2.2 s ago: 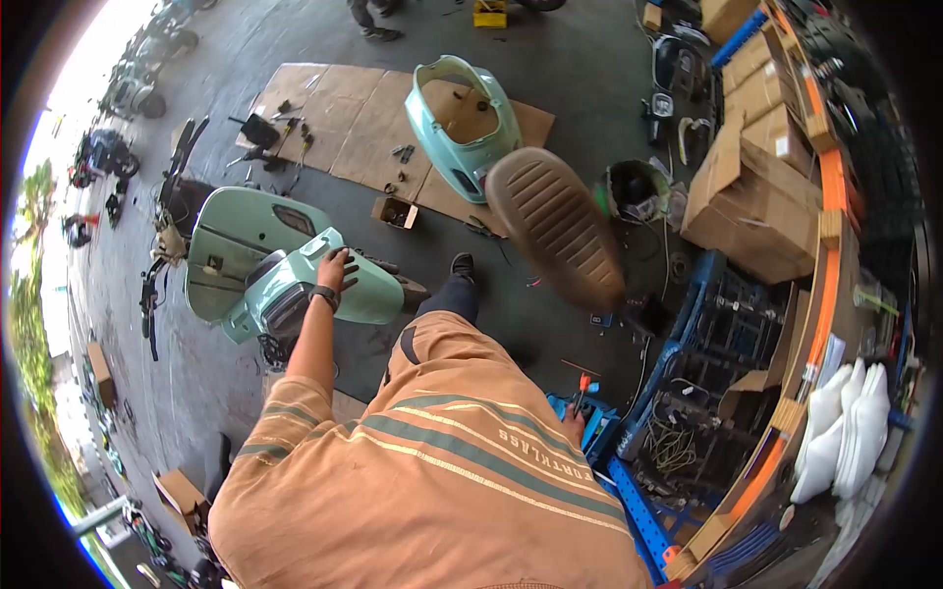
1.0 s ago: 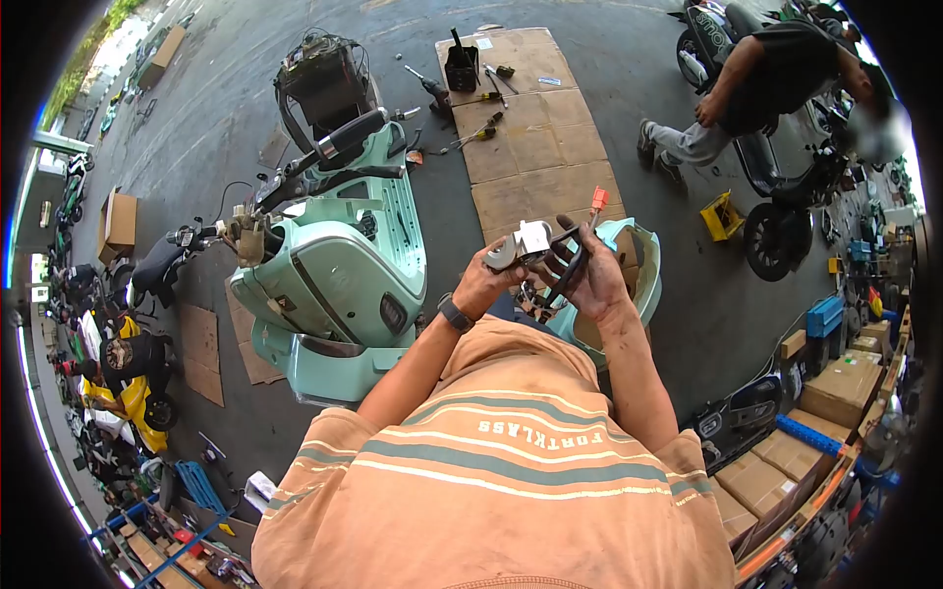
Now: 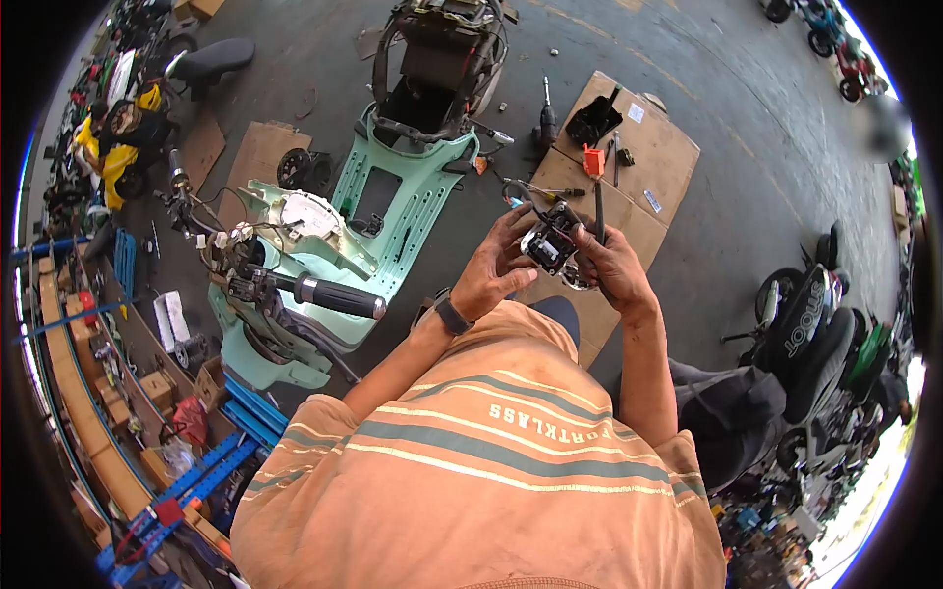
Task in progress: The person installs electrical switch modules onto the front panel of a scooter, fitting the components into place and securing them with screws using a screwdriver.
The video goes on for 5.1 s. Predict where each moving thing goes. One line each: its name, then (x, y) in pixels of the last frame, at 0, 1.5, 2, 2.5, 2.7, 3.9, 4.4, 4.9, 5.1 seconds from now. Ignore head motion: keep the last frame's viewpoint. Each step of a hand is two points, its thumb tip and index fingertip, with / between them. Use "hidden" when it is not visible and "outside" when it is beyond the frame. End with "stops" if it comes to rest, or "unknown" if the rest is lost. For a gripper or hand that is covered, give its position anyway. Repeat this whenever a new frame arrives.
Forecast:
switch module with orange connectors: (551, 244) (498, 130) (440, 88) (439, 59) (396, 70) (247, 151) (265, 164) (321, 139) (322, 161)
switch module with blue connector: (516, 261) (424, 208) (402, 197) stops
left hand: (534, 278)/(526, 205) (403, 202)/(394, 209) (385, 167)/(366, 173) (411, 153)/(399, 159) (389, 179)/(382, 186) (254, 145)/(236, 159) (289, 193)/(242, 189) (348, 172)/(332, 180) (344, 157)/(304, 182)
right hand: (578, 227)/(569, 238) (475, 118)/(483, 126) (418, 76)/(426, 83) (415, 45)/(422, 48) (372, 51)/(380, 62) (249, 120)/(267, 143) (257, 138)/(256, 161) (322, 116)/(313, 131) (322, 137)/(327, 155)

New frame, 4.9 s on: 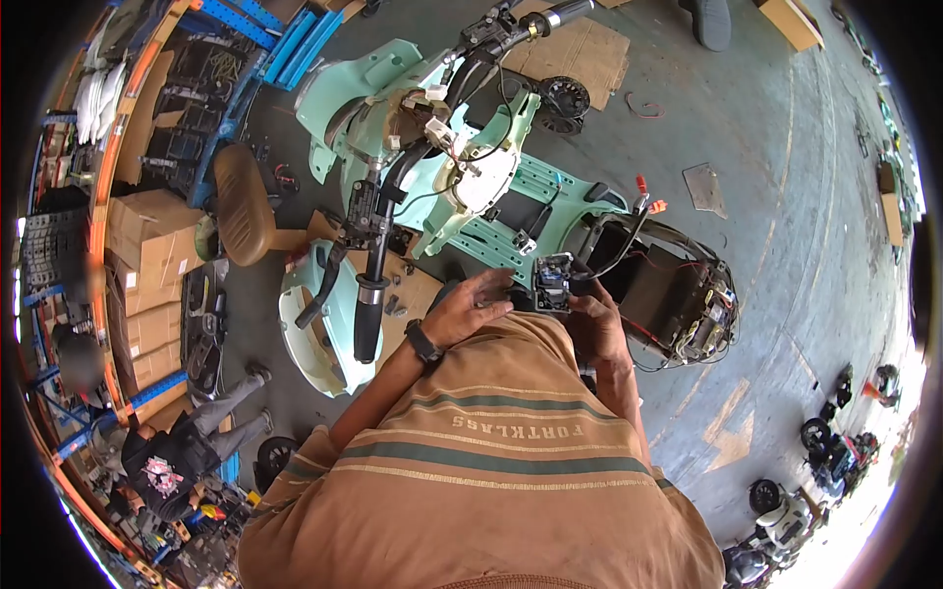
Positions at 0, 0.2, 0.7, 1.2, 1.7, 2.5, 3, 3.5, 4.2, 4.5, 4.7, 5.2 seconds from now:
switch module with orange connectors: (553, 283) (528, 278) (507, 291) (544, 306) (543, 316) (515, 305) (517, 308) (540, 309) (533, 309) (529, 295) (525, 292) (516, 303)
mint green handlebar panel with speedometer: (483, 177) (483, 177) (479, 176) (494, 183) (531, 209) (532, 211) (529, 205) (528, 202) (519, 197) (519, 191) (524, 193) (532, 197)
left hand: (508, 312)/(508, 273) (522, 320)/(508, 250) (436, 256)/(413, 237) (455, 245)/(442, 225) (493, 271)/(504, 276) (494, 271)/(507, 274) (498, 267)/(513, 271) (495, 262)/(506, 266) (496, 260)/(514, 266) (495, 258)/(512, 262) (500, 265)/(516, 265) (496, 282)/(503, 275)
right hand: (575, 299)/(569, 258) (556, 281)/(539, 268) (529, 273)/(514, 291) (566, 307)/(546, 301) (565, 307)/(551, 301) (521, 328)/(529, 296) (540, 313)/(532, 297) (561, 309)/(546, 302) (539, 313)/(545, 294) (566, 291)/(548, 297) (555, 292)/(536, 300) (549, 304)/(517, 307)

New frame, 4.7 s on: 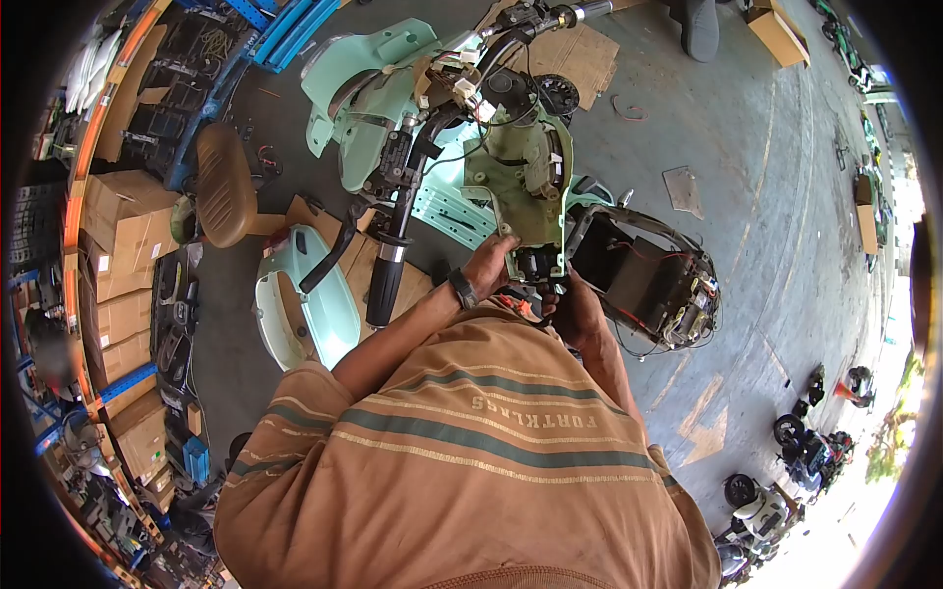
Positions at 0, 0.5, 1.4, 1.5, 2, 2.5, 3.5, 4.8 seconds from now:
switch module with orange connectors: (538, 264) (529, 274) (526, 282) (527, 283) (529, 286) (532, 286) (532, 285) (579, 294)
left hand: (514, 236)/(529, 237) (509, 253)/(514, 247) (508, 267)/(512, 247) (510, 265)/(509, 242) (511, 264)/(514, 245) (512, 265)/(519, 251) (515, 265)/(519, 244) (512, 248)/(521, 240)
right hand: (567, 264)/(549, 271) (561, 275)/(529, 279) (541, 286)/(522, 287) (541, 289)/(525, 288) (542, 299)/(528, 295) (542, 303)/(529, 294) (549, 298)/(532, 294) (580, 309)/(576, 300)

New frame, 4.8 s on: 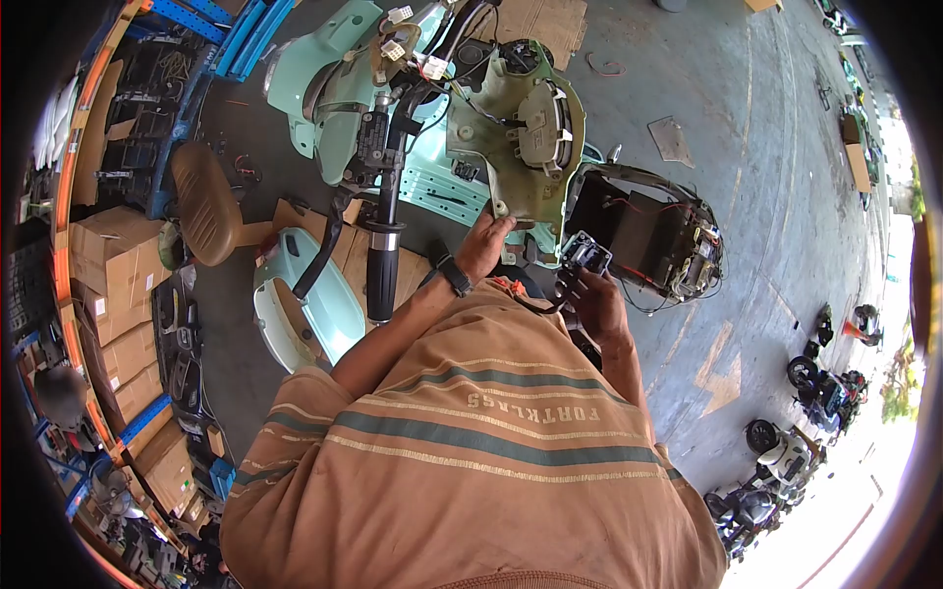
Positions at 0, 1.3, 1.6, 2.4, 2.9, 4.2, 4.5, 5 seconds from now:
switch module with orange connectors: (585, 256) (607, 290) (607, 317) (550, 274) (543, 267) (530, 237) stops
left hand: (508, 217)/(517, 207) (512, 215)/(520, 202) (514, 212)/(520, 203) (512, 212)/(524, 206) (513, 216)/(518, 214) (514, 224)/(511, 221) (515, 227)/(519, 219) (510, 246)/(515, 230)
right hand: (588, 272)/(582, 262) (608, 306)/(609, 276) (603, 333)/(609, 300) (539, 280)/(545, 258) (552, 273)/(540, 256) (553, 236)/(540, 232) (552, 240)/(541, 234) (549, 245)/(542, 235)

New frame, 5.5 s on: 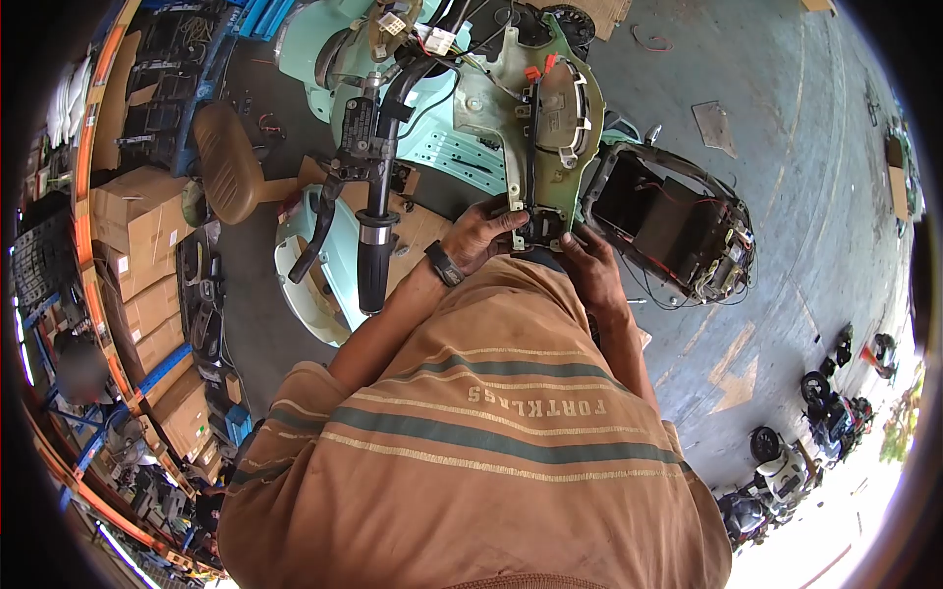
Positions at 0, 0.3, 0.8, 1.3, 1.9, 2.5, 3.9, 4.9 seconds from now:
switch module with orange connectors: (542, 227) (543, 225) (543, 221) (536, 220) (534, 221) (531, 224) (477, 206) hidden
mint green handlebar panel with speedometer: (545, 121) (547, 119) (546, 117) (544, 112) (553, 115) (544, 118) (497, 113) (454, 103)
green and black handled screwdriver: hidden hidden hidden hidden hidden hidden (572, 95) (544, 84)
left hand: (522, 214)/(531, 205) (528, 218)/(536, 197) (530, 221)/(535, 215) (526, 220)/(534, 211) (529, 185)/(527, 205) (524, 194)/(512, 217) (483, 197)/(468, 183) (466, 257)/(457, 238)
right hand: (565, 235)/(555, 222) (567, 234)/(557, 219) (568, 233)/(563, 215) (569, 228)/(558, 216) (562, 231)/(548, 221) (543, 196)/(539, 209) (576, 262)/(569, 265) (522, 90)/(522, 85)

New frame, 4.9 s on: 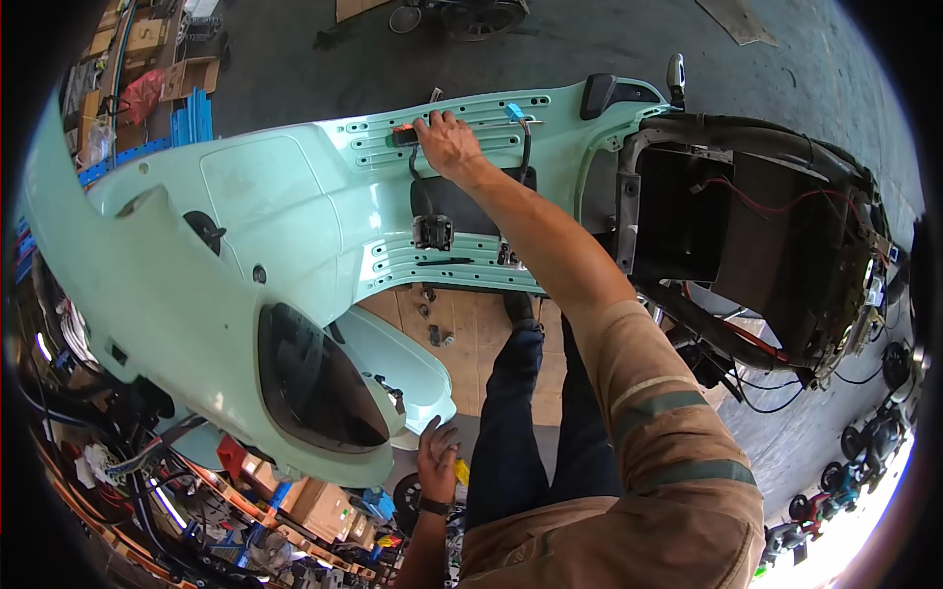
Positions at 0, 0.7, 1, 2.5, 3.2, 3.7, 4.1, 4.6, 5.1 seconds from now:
mint green handlebar panel with speedometer: (250, 353) (250, 353) (250, 353) (250, 353) (250, 353) (250, 353) (250, 353) (250, 353) (311, 336)
green and black handled screwdriver: (417, 134) (647, 449) (641, 461) (635, 437) outside hidden hidden outside outside
small screw: hidden hidden hidden hidden (557, 513) outside outside (450, 561) (484, 587)
left hand: (452, 447)/(436, 420) (566, 301)/(567, 282) (569, 297)/(573, 285) (575, 279)/(580, 273) (543, 513)/(552, 505) outside outside outside (362, 405)/(358, 363)
right hand: (425, 139)/(424, 127) (668, 462)/(699, 454) (646, 466)/(670, 460) (627, 447)/(649, 438) outside/(732, 564) unknown

